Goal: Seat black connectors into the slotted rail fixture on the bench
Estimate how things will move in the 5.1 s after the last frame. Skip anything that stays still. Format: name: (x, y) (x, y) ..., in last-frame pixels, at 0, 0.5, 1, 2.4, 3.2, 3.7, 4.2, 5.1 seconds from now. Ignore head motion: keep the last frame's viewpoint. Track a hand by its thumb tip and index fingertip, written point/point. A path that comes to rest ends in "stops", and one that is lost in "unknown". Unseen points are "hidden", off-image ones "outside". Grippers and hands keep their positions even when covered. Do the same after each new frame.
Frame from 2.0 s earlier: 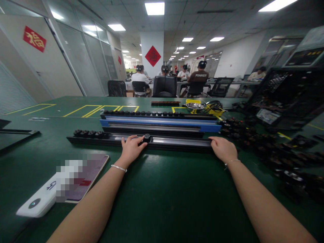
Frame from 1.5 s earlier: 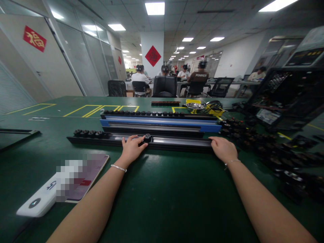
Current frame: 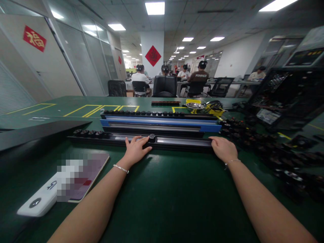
small black connector: (152, 138) (153, 138) (154, 138) (157, 138) (159, 138) (160, 138) (162, 138) (163, 138)
left hand: (151, 147)/(150, 137) (151, 147)/(151, 137) (153, 147)/(152, 137) (155, 148)/(155, 137) (157, 149)/(156, 138) (158, 151)/(157, 138) (158, 151)/(158, 139) (159, 152)/(159, 140)
right hand: (214, 141)/(209, 139) (214, 141)/(209, 139) (214, 141)/(209, 139) (214, 140)/(209, 139) (214, 140)/(209, 139) (184, 142)/(182, 137) (160, 140)/(164, 135) (162, 139)/(164, 138)

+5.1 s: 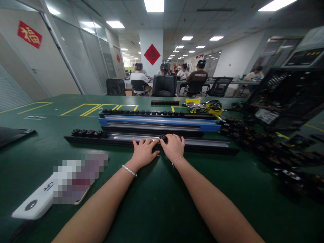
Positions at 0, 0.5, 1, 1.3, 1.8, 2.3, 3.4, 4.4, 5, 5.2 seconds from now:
small black connector: (163, 138) (163, 138) (165, 138) (165, 138) (166, 138) (166, 138) (168, 138) (169, 138) (171, 138) (172, 138)
right hand: (161, 139)/(164, 137) (162, 139)/(165, 137) (165, 139)/(167, 139) (164, 139)/(167, 140) (164, 138)/(167, 140) (165, 139)/(168, 140) (166, 139)/(169, 139) (168, 139)/(169, 139) (170, 139)/(173, 139) (171, 139)/(174, 139)

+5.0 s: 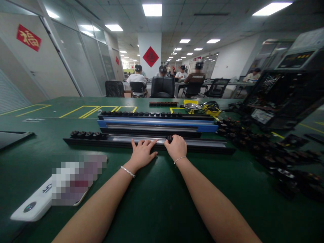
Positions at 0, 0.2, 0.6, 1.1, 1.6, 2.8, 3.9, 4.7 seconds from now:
small black connector: (170, 139) (170, 139) (171, 139) (171, 139) (172, 139) (176, 139) (179, 139) (181, 139)
right hand: (168, 140)/(171, 140) (169, 140)/(172, 140) (169, 140)/(172, 139) (170, 140)/(172, 139) (171, 140)/(173, 139) (173, 140)/(176, 141) (178, 140)/(180, 141) (178, 141)/(180, 141)

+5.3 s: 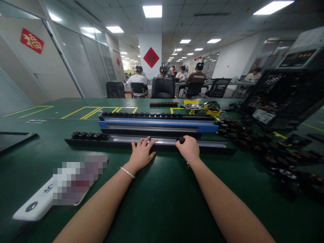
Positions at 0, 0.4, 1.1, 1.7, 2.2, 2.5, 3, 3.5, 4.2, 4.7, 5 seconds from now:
small black connector: (182, 140) (183, 140) (185, 140) (186, 140) (188, 140) (189, 140) stops
right hand: (180, 141)/(181, 141) (181, 141)/(183, 142) (183, 141)/(185, 141) (184, 141)/(186, 142) (186, 141)/(189, 142) (187, 141)/(189, 142) stops

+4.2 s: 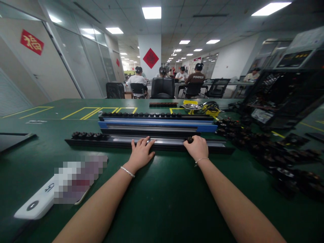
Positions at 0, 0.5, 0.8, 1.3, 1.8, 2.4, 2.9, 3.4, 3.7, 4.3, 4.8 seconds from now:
small black connector: (190, 140) (190, 140) (190, 139) (192, 140) (193, 140) (195, 140) (196, 140) (197, 140) (198, 140) (199, 140) (202, 140)
right hand: (187, 141)/(190, 142) (187, 141)/(190, 141) (188, 141)/(190, 141) (189, 141)/(191, 142) (190, 141)/(192, 142) (192, 141)/(194, 142) (193, 141)/(195, 142) (195, 141)/(197, 142) (195, 141)/(197, 142) (197, 141)/(199, 142) (199, 141)/(201, 143)

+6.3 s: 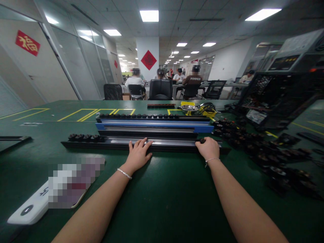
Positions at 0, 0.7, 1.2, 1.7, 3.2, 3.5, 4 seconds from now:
small black connector: (202, 140) (205, 140) (207, 141) (208, 141) (212, 141) stops
right hand: (199, 142)/(201, 143) (201, 142)/(203, 143) (203, 143)/(206, 144) (204, 142)/(206, 144) (208, 143)/(211, 141) (209, 143)/(210, 142) (210, 143)/(213, 140)

